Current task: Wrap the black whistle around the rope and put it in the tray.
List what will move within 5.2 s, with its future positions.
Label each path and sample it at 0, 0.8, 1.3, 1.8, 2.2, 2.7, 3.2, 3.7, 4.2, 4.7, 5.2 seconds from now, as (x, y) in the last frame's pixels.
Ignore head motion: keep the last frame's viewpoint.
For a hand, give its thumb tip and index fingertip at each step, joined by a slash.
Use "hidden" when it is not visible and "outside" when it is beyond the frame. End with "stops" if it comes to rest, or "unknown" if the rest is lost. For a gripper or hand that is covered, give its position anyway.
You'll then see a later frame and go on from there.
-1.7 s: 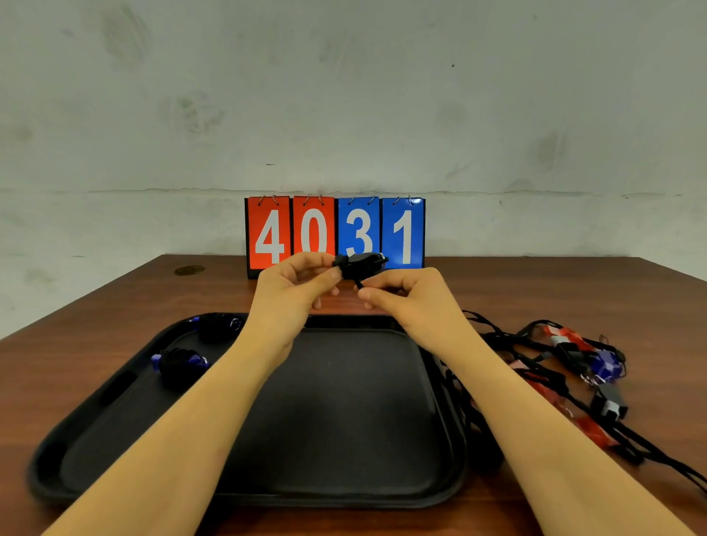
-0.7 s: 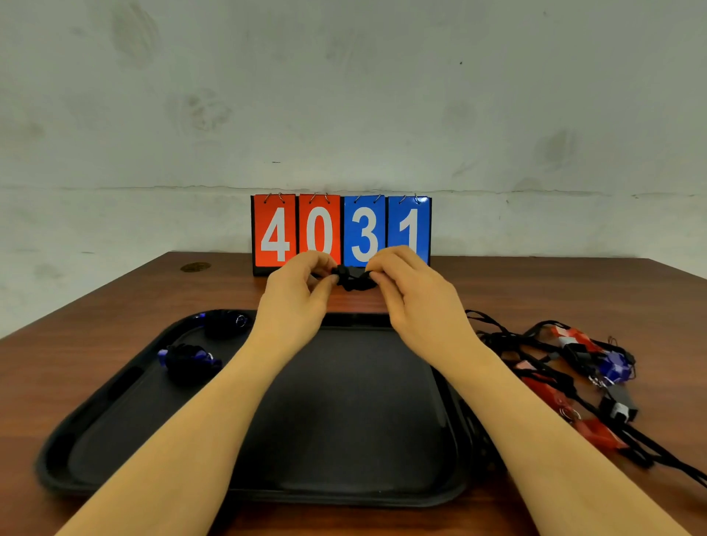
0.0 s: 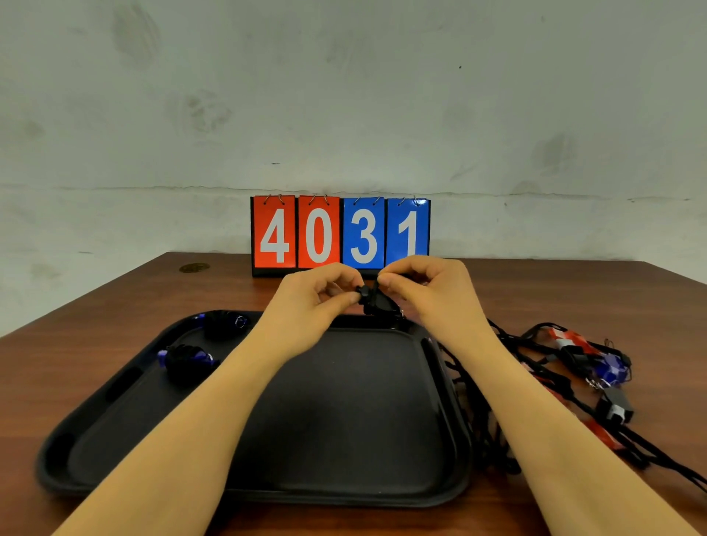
black whistle with black lanyard: (379, 303) (342, 268) (357, 284) (374, 299) (369, 269) (346, 270) (352, 282) (370, 287) (368, 267) (364, 270) (365, 280)
left hand: (359, 291)/(369, 284) (321, 267)/(321, 259) (335, 279)/(342, 269) (353, 287)/(362, 278) (346, 272)/(352, 260) (327, 268)/(328, 263) (330, 275)/(335, 264) (346, 278)/(353, 269) (343, 269)/(349, 255) (344, 274)/(344, 264) (362, 277)/(347, 257)
right hand: (382, 274)/(377, 273) (351, 298)/(346, 307) (376, 273)/(368, 271) (384, 272)/(378, 274) (373, 281)/(361, 284) (355, 300)/(345, 300) (373, 279)/(365, 272) (384, 272)/(376, 265) (385, 278)/(384, 269) (378, 273)/(375, 274) (372, 283)/(369, 275)

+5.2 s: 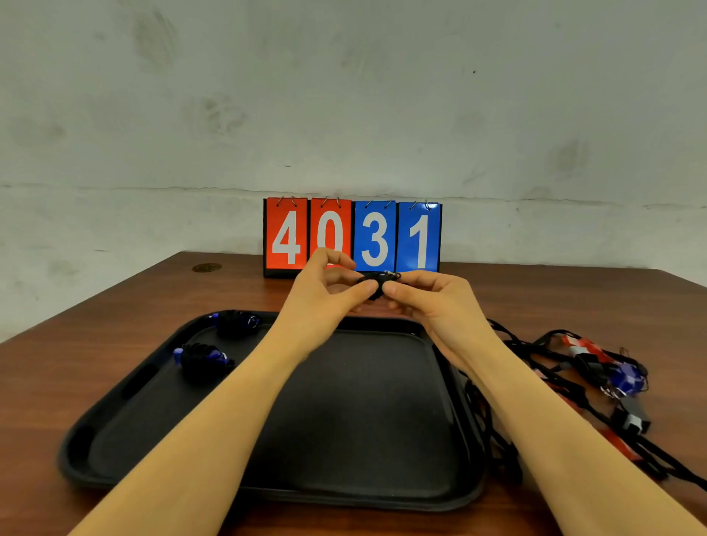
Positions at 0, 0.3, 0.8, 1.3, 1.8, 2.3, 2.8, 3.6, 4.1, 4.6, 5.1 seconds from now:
black whistle with black lanyard: (378, 283) (372, 288) (369, 290) (367, 292) (359, 291) (358, 291) (361, 301) (362, 307) (367, 303) (364, 292) (362, 291)
left hand: (375, 280)/(361, 260) (378, 294)/(378, 253) (380, 297)/(380, 266) (379, 300)/(377, 274) (375, 292)/(371, 281) (372, 283)/(368, 281) (365, 283)/(364, 284) (376, 299)/(376, 295) (388, 311)/(386, 287) (379, 297)/(381, 271) (376, 298)/(363, 266)
right hand: (385, 286)/(382, 278) (388, 290)/(387, 283) (385, 288)/(391, 282) (390, 287)/(386, 278) (382, 292)/(376, 284) (377, 294)/(376, 286) (377, 300)/(364, 289) (374, 309)/(374, 303) (384, 303)/(388, 299) (385, 293)/(386, 292) (385, 291)/(376, 281)

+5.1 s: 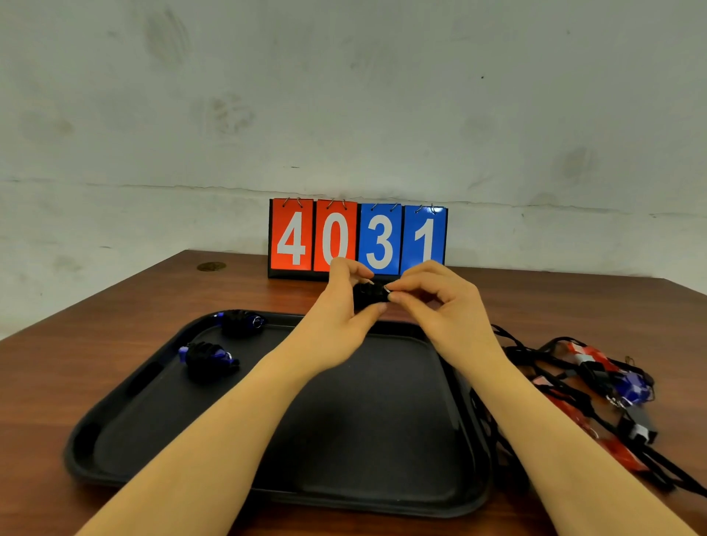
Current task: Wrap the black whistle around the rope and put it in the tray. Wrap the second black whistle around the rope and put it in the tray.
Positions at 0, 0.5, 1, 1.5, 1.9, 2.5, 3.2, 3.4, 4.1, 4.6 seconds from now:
black whistle with black lanyard: (370, 294) (374, 292) (371, 288) (322, 314) (214, 374) (152, 420) (149, 425) stops
left hand: (383, 301)/(371, 269) (387, 297)/(384, 274) (375, 297)/(375, 271) (325, 316)/(330, 281) (219, 381)/(237, 346) (152, 435)/(168, 394) (239, 392)/(257, 376) (331, 391)/(346, 382) (496, 390)/(493, 348) (477, 335)/(487, 326)
right hand: (392, 294)/(383, 284) (397, 289)/(395, 286) (388, 289)/(389, 288) (349, 318)/(348, 302) (255, 385)/(241, 377) (182, 431)/(178, 415) (302, 381)/(285, 379) (398, 376)/(380, 374) (496, 371)/(514, 406) (496, 335)/(490, 352)

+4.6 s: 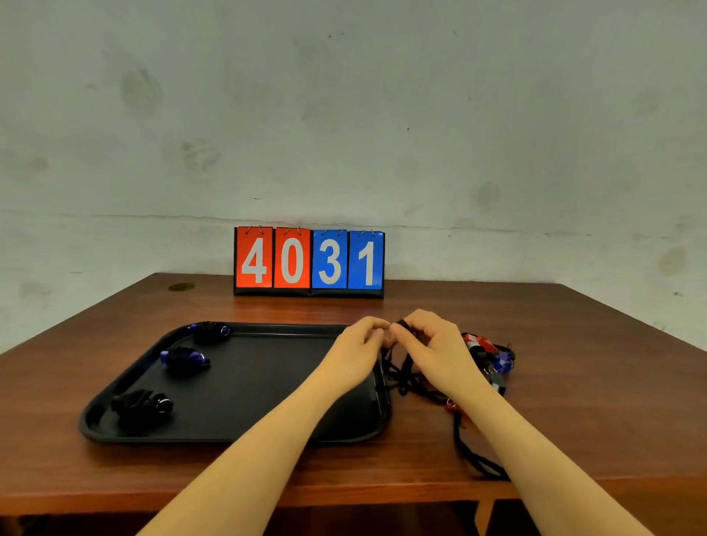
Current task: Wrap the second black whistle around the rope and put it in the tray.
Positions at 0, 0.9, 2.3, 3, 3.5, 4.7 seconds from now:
black whistle with grey mouthpiece and lanyard: (481, 356) (481, 356) hidden hidden (406, 319) (322, 288)
left hand: (384, 328)/(394, 321) (389, 334)/(393, 335) (352, 324)/(357, 325) (397, 350)/(398, 345) (372, 339)/(382, 318) (306, 288)/(312, 275)
right hand: (390, 325)/(390, 338) (402, 338)/(394, 325) (413, 341)/(399, 334) (404, 354)/(408, 346) (401, 325)/(404, 315) (328, 292)/(326, 285)

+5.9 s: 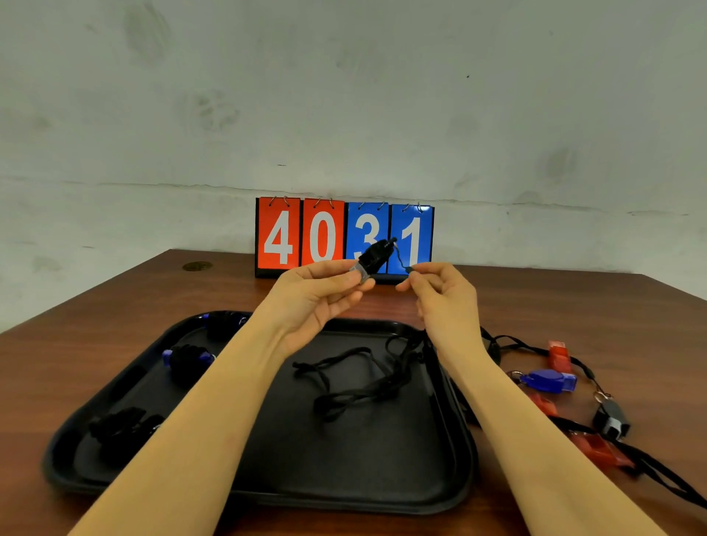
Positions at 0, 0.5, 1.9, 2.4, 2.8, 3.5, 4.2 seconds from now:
black whistle with grey mouthpiece and lanyard: (376, 256) (373, 273) (385, 271) (358, 280) (383, 298) (392, 273) (360, 275)
left hand: (357, 279)/(363, 263) (353, 280)/(353, 270) (361, 279)/(360, 266) (346, 277)/(345, 269) (363, 288)/(366, 279) (369, 283)/(370, 268) (340, 272)/(341, 263)
right hand: (412, 272)/(409, 266) (352, 310)/(346, 302) (374, 288)/(367, 292) (369, 284)/(360, 287) (400, 268)/(391, 269) (393, 282)/(388, 283) (373, 287)/(363, 287)

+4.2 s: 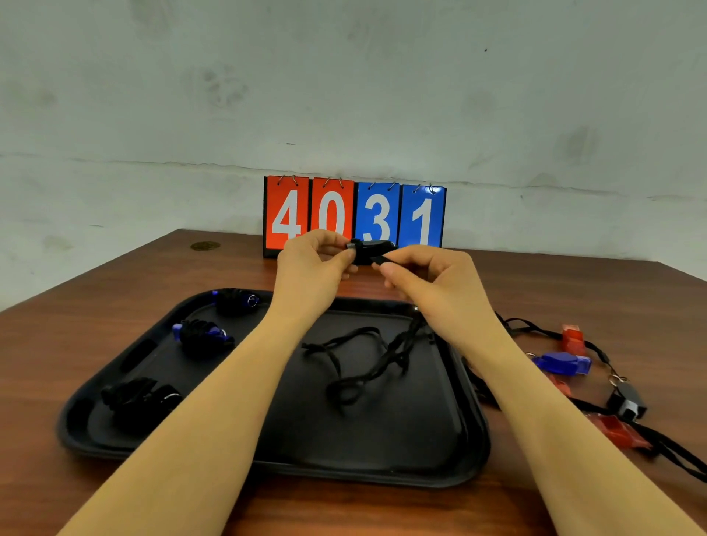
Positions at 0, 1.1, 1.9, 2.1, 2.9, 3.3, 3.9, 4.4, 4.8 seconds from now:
black whistle with grey mouthpiece and lanyard: (371, 251) (411, 275) (378, 247) (374, 250) (394, 263) (401, 273) (401, 248) (380, 251) (372, 262)
left hand: (350, 249)/(352, 240) (389, 270)/(396, 259) (355, 243)/(356, 235) (351, 243)/(353, 236) (377, 260)/(381, 248) (381, 269)/(384, 261) (380, 250)/(381, 253) (358, 248)/(358, 250) (353, 255)/(356, 253)
right hand: (385, 262)/(374, 263) (412, 255)/(410, 249) (388, 266)/(381, 280) (384, 267)/(379, 275) (410, 248)/(402, 241) (406, 255)/(404, 250) (401, 261)/(393, 266) (385, 276)/(383, 290) (394, 270)/(387, 273)

